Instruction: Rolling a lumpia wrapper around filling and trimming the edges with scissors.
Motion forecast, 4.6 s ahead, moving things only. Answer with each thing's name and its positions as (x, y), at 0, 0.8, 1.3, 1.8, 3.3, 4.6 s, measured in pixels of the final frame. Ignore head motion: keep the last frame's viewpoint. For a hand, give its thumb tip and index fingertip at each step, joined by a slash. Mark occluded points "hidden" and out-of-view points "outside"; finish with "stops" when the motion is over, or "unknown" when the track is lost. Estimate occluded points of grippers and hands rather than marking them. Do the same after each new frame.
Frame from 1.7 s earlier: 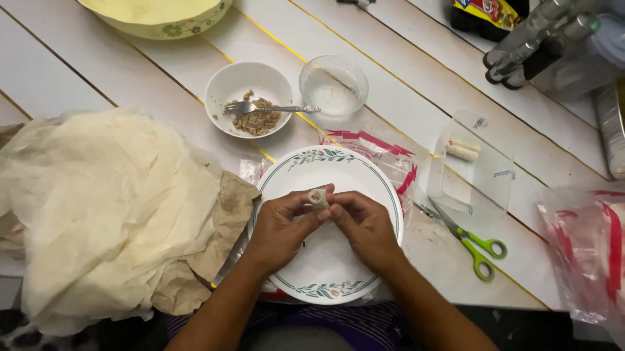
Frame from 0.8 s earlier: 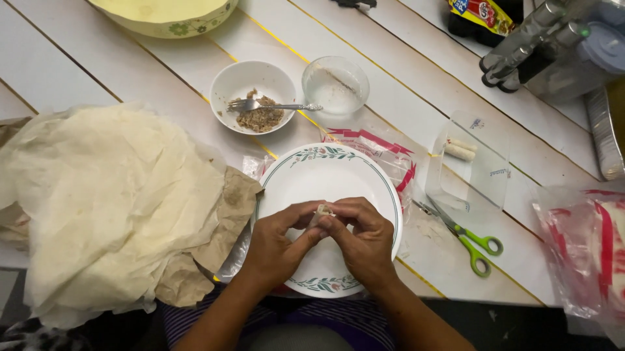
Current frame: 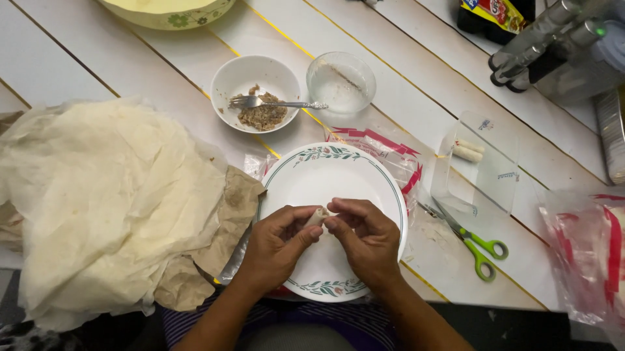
rolled lumpia: (315, 218) (310, 222) (309, 224) (311, 225) (320, 230) (325, 232)
left hand: (319, 230)/(321, 211) (320, 227)/(316, 210) (317, 228)/(313, 212) (319, 228)/(313, 211) (324, 237)/(332, 229) (323, 236)/(315, 202)
right hand: (328, 222)/(332, 203) (332, 228)/(340, 216) (326, 227)/(326, 213) (327, 223)/(326, 213) (335, 230)/(336, 217) (332, 245)/(331, 223)

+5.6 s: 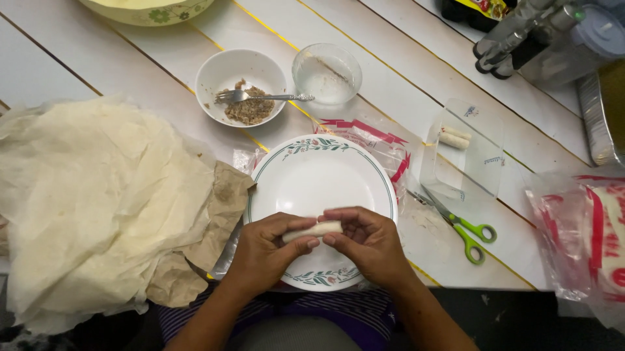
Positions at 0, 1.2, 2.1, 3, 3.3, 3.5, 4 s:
rolled lumpia: (312, 230) (308, 234) (307, 234) (296, 224) (294, 226) (294, 227) (296, 236)
left hand: (316, 242)/(316, 221) (319, 248)/(320, 222) (311, 241)/(317, 217) (298, 234)/(297, 203) (298, 235)/(295, 205) (297, 235)/(294, 205) (306, 243)/(305, 215)
right hand: (326, 239)/(325, 214) (332, 234)/(337, 231) (324, 237)/(321, 212) (321, 111)/(339, 109) (340, 110)/(334, 103) (344, 155)/(345, 155) (311, 226)/(309, 223)

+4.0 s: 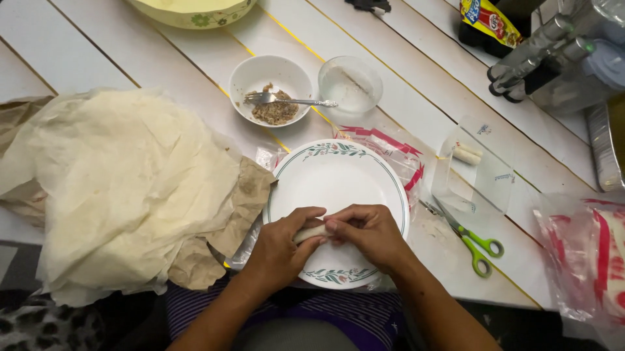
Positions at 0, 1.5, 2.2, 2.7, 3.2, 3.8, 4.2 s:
rolled lumpia: (312, 233) (323, 231) (319, 234) (316, 231) (323, 239) (324, 242) (318, 239)
left hand: (322, 241)/(323, 214) (329, 237)/(335, 224) (329, 238)/(334, 227) (325, 236)/(327, 222) (328, 244)/(332, 230) (333, 252)/(336, 229) (328, 249)/(329, 232)
right hand: (328, 225)/(325, 222) (343, 237)/(351, 225) (341, 237)/(345, 228) (341, 243)/(361, 217) (329, 248)/(331, 225) (339, 242)/(338, 232) (337, 257)/(341, 223)

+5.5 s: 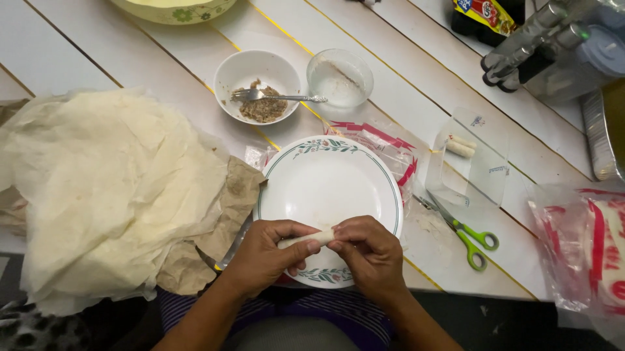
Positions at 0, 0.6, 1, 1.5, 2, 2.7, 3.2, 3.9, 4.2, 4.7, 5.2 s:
rolled lumpia: (307, 240) (311, 242) (320, 238) (316, 240) (312, 228) (327, 227) (324, 230) (314, 237) (312, 239) (311, 244) (305, 241)
left hand: (319, 245)/(321, 239) (320, 247)/(325, 240) (322, 258)/(322, 224) (325, 255)/(327, 221) (321, 241)/(320, 223) (319, 244)/(321, 221) (317, 246)/(319, 224) (310, 245)/(313, 228) (310, 250)/(313, 227) (313, 255)/(316, 230) (307, 250)/(312, 229)
right hand: (332, 243)/(335, 239) (325, 258)/(328, 223) (332, 247)/(330, 229) (333, 241)/(327, 237) (322, 245)/(330, 211) (327, 231)/(330, 218) (331, 233)/(332, 217) (321, 245)/(322, 221) (321, 245)/(320, 227) (320, 251)/(317, 235) (318, 252)/(326, 216)

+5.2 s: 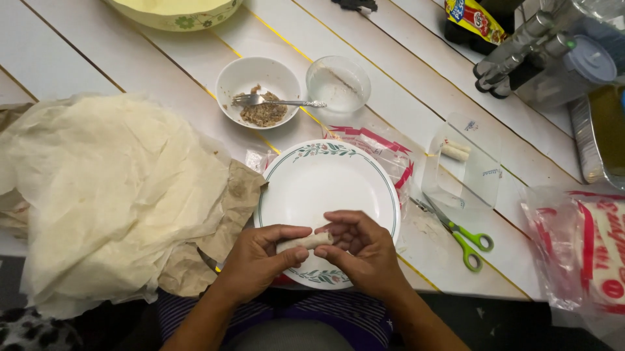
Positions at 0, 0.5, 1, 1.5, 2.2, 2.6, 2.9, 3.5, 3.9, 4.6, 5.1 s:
right hand: (317, 253)/(325, 218) (322, 245)/(328, 234) (321, 247)/(325, 241) (320, 261)/(332, 237) (314, 251)/(318, 245) (315, 251)/(320, 248) (313, 260)/(321, 240) (314, 248)/(317, 245) (313, 252)/(318, 248) (316, 260)/(316, 242) (313, 253)/(313, 236)

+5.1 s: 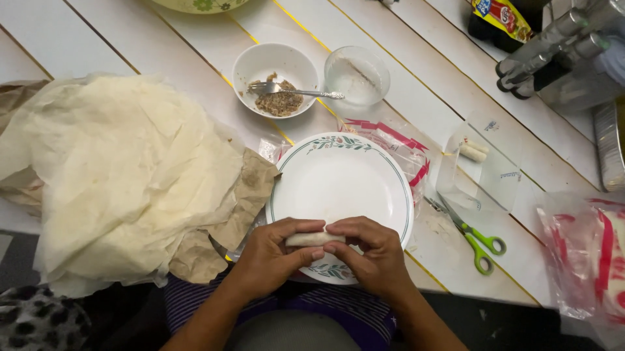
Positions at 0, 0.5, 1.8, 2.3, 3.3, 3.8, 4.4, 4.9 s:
rolled lumpia: (315, 239) (313, 234) (313, 236) (312, 235) (325, 238) stops
left hand: (322, 254)/(324, 225) (317, 238)/(323, 228) (323, 234)/(327, 230) (320, 233)/(325, 228) (325, 256)/(329, 220) (325, 249)/(330, 231) (326, 255)/(328, 220) (322, 243)/(325, 224)
right hand: (326, 247)/(327, 230) (333, 249)/(341, 215) (336, 238)/(336, 236) (333, 244)/(339, 230) (338, 246)/(341, 225) (332, 246)/(331, 230) (335, 242)/(334, 226) (329, 241)/(330, 225)

